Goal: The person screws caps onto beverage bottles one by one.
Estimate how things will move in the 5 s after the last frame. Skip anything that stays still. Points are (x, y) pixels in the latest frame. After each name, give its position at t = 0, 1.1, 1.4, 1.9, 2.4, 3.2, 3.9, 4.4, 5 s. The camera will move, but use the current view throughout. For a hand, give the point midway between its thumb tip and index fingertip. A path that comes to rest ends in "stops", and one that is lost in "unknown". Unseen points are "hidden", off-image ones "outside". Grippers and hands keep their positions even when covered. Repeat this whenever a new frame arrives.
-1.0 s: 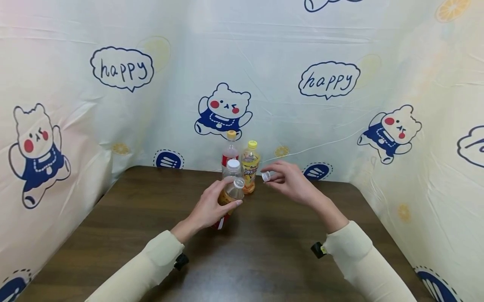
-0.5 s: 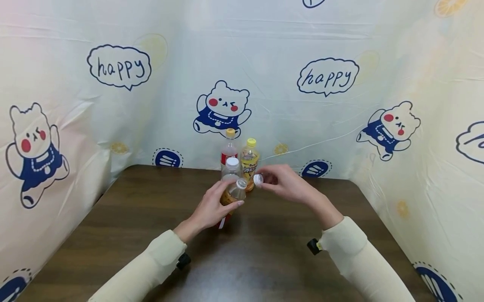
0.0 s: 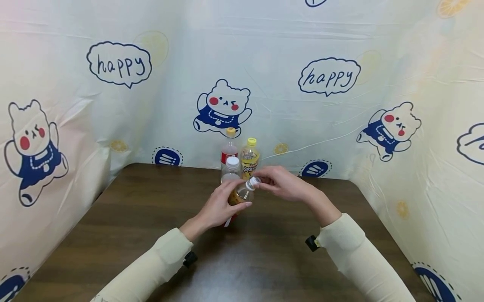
white bottle cap: (253, 182) (256, 188) (256, 188) (255, 190) (257, 189) (255, 190) (256, 193) (255, 190) (258, 194)
right hand: (244, 184) (245, 188) (245, 189) (247, 188) (245, 188) (246, 186) (249, 193) (245, 189) (250, 193)

